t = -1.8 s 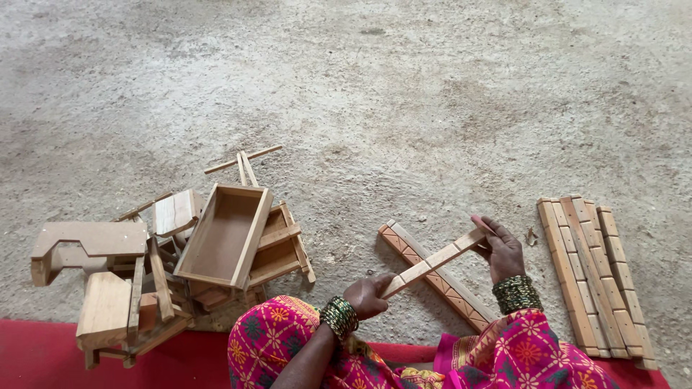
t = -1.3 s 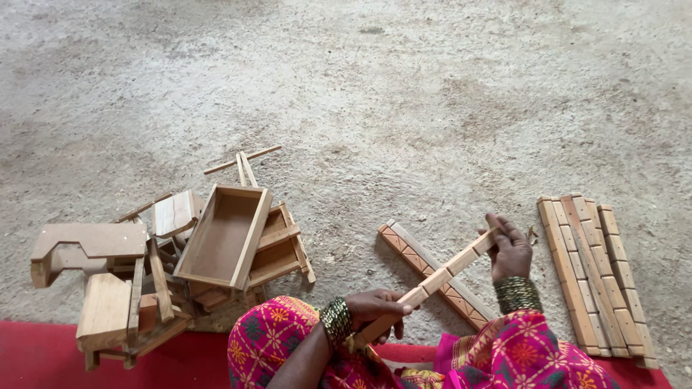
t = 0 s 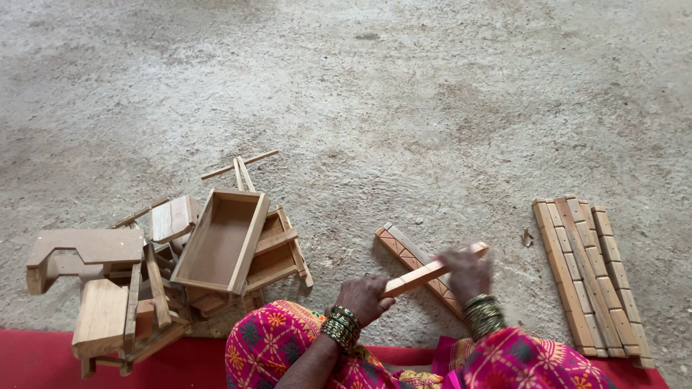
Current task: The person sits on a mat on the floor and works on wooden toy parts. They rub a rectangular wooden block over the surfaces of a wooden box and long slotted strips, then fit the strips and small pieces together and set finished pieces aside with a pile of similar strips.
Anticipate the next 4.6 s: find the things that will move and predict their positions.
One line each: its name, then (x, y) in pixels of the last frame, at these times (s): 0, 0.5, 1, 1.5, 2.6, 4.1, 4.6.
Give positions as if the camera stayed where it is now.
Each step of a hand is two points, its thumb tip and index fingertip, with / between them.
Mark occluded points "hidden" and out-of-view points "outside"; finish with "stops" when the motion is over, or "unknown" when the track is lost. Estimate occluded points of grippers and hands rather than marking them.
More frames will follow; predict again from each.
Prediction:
long grooved wooden strip: (415, 279) (409, 269) (402, 281) (392, 274) (400, 265) (411, 277) (406, 282)
left hand: (394, 300)/(381, 290) (383, 295)/(374, 284) (379, 296)/(369, 283) (361, 273)/(366, 264) (372, 274)/(369, 268) (403, 293)/(398, 302) (400, 303)/(396, 304)
right hand: (449, 257)/(435, 257) (445, 258)/(425, 246) (414, 274)/(402, 270) (470, 262)/(458, 256) (488, 254)/(482, 230) (452, 249)/(438, 233) (435, 249)/(419, 246)

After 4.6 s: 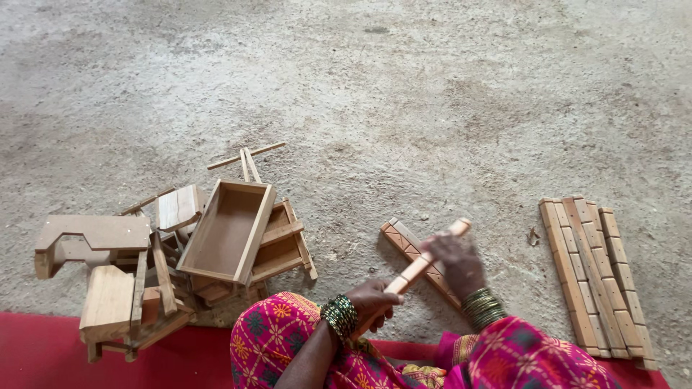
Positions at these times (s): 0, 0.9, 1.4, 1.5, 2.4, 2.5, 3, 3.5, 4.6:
long grooved wooden strip: (409, 278) (412, 293) (415, 289) (412, 277) (428, 295) (427, 297) (403, 286) (416, 295) (410, 276)
small flat brown sanding block: hidden hidden (482, 239) (474, 240) (490, 251) (491, 247) hidden hidden hidden
left hand: (402, 299)/(398, 299) (400, 314)/(396, 312) (398, 313)/(395, 313) (399, 304)/(395, 306) (406, 303)/(421, 327) (408, 308)/(422, 334) (401, 289)/(402, 304) (410, 307)/(416, 311) (403, 290)/(408, 306)
right hand: (439, 246)/(423, 243) (482, 242)/(469, 236) (486, 249)/(484, 223) (481, 254)/(479, 228) (505, 234)/(498, 223) (502, 234)/(501, 223) (411, 265)/(406, 258) (471, 255)/(465, 239) (421, 260)/(411, 260)

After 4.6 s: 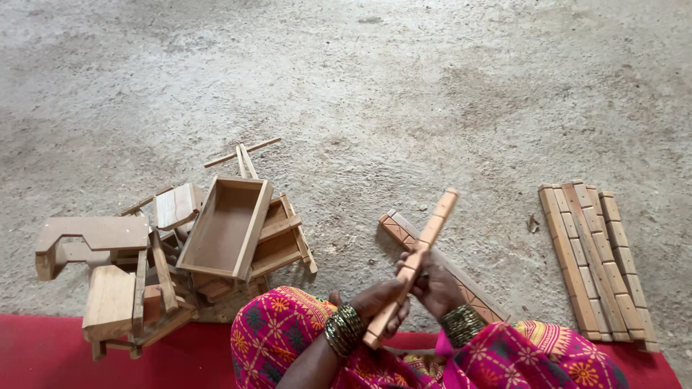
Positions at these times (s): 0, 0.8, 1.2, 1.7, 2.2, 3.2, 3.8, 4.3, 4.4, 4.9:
long grooved wooden strip: (411, 267) (427, 270) (416, 270) (425, 269) (421, 250) (432, 258) (400, 245) (445, 266) (435, 261) (450, 289)
small flat brown sanding block: hidden (491, 230) (473, 229) (448, 227) hidden hidden hidden (518, 235) (496, 232) hidden
left hand: (404, 281)/(410, 297) (409, 296)/(412, 309) (397, 282)/(406, 300) (399, 289)/(411, 303) (406, 293)/(414, 305) (407, 287)/(409, 310) (370, 264)/(395, 281) (407, 293)/(411, 312) (405, 290)/(407, 307) (410, 310)/(410, 335)
right hand: (422, 251)/(411, 251) (493, 235)/(492, 228) (422, 249)/(415, 251) (447, 233)/(439, 226) (437, 242)/(418, 239) (451, 239)/(436, 237) (397, 279)/(379, 263) (525, 223)/(524, 209) (510, 227)/(509, 216) (549, 231)/(520, 228)

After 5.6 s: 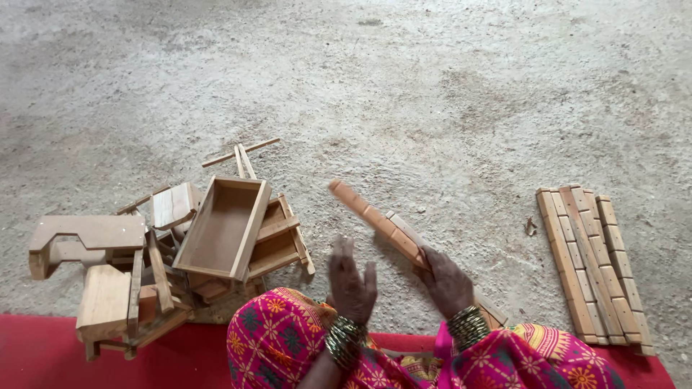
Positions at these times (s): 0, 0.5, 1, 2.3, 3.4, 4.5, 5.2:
long grooved wooden strip: (390, 231) (382, 269) (398, 266) (440, 312) (444, 252) (460, 231) (430, 230)
left hand: (370, 264)/(350, 240) (369, 269)/(365, 260) (369, 261)/(370, 252) (417, 318)/(431, 340) (422, 287)/(425, 306) (443, 269)/(441, 263) (336, 197)/(364, 203)
right hand: (418, 268)/(425, 247) (425, 287)/(417, 269) (421, 268)/(408, 261) (502, 225)/(496, 228) (469, 225)/(446, 226) (466, 226)/(455, 224) (522, 235)/(526, 232)

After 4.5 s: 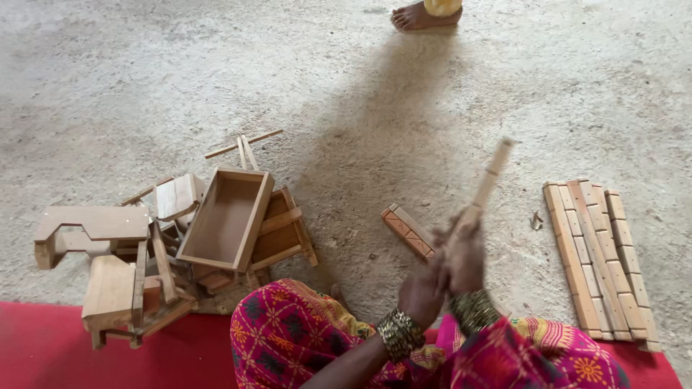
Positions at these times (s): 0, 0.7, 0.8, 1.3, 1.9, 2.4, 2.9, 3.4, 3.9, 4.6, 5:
long grooved wooden strip: (465, 225) (434, 223) (411, 207) (425, 189) (475, 263) (475, 302) (459, 289) (452, 280) (462, 284) (435, 230) (413, 200)
small flat brown sanding block: hidden hidden (495, 241) hidden hidden hidden (520, 223) (515, 220) (516, 223) (475, 225) (447, 245)
left hand: (447, 263)/(445, 256) (340, 190)/(367, 195) (368, 178)/(379, 181) (428, 224)/(419, 221) (452, 298)/(439, 270) (434, 316)/(448, 336) (423, 300)/(433, 325) (420, 292)/(431, 322) (428, 300)/(438, 320) (435, 282)/(427, 274) (433, 246)/(422, 239)
right hand: (471, 220)/(459, 217) (528, 229)/(532, 226) (485, 233)/(488, 228) (434, 254)/(431, 235) (536, 236)/(500, 226) (574, 223)/(562, 221) (523, 210)/(511, 206) (576, 218)/(519, 198) (536, 209)/(512, 201) (484, 234)/(482, 214) (461, 243)/(454, 235)

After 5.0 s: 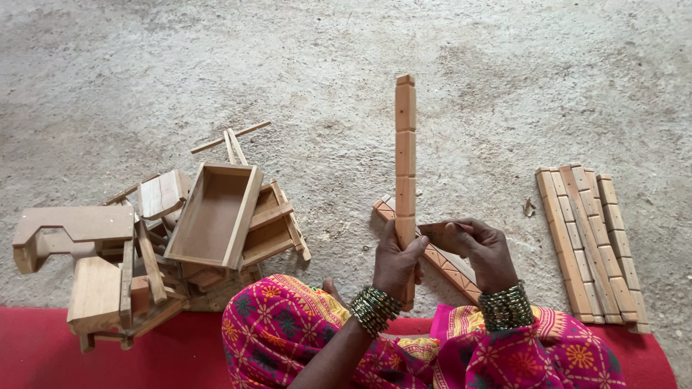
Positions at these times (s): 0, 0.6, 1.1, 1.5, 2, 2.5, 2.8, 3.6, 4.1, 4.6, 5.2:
long grooved wooden strip: (405, 190) (413, 197) (448, 226) (455, 235) (476, 246) (474, 274) (462, 235) (393, 197) (393, 178) (405, 168) (343, 188)
small flat brown sanding block: (441, 234) (445, 235) (451, 216) (471, 225) (495, 218) hidden hidden hidden hidden (415, 278) (417, 266)
left hand: (427, 237)/(416, 230) (426, 252)/(417, 230) (442, 278)/(431, 262) (453, 295)/(452, 262) (438, 295)/(432, 280) (452, 320)/(460, 307) (459, 242)/(456, 251) (374, 108)/(381, 117) (384, 150)/(404, 169) (414, 191)/(415, 198) (350, 202)/(335, 195)
right hand: (455, 232)/(448, 224) (467, 224)/(455, 217) (487, 213)/(464, 201) (487, 210)/(461, 198) (507, 202)/(493, 193) (578, 170)/(563, 170) (511, 167)/(482, 165) (406, 254)/(393, 251) (420, 251)/(406, 259) (427, 253)/(411, 258) (419, 259)/(413, 253)

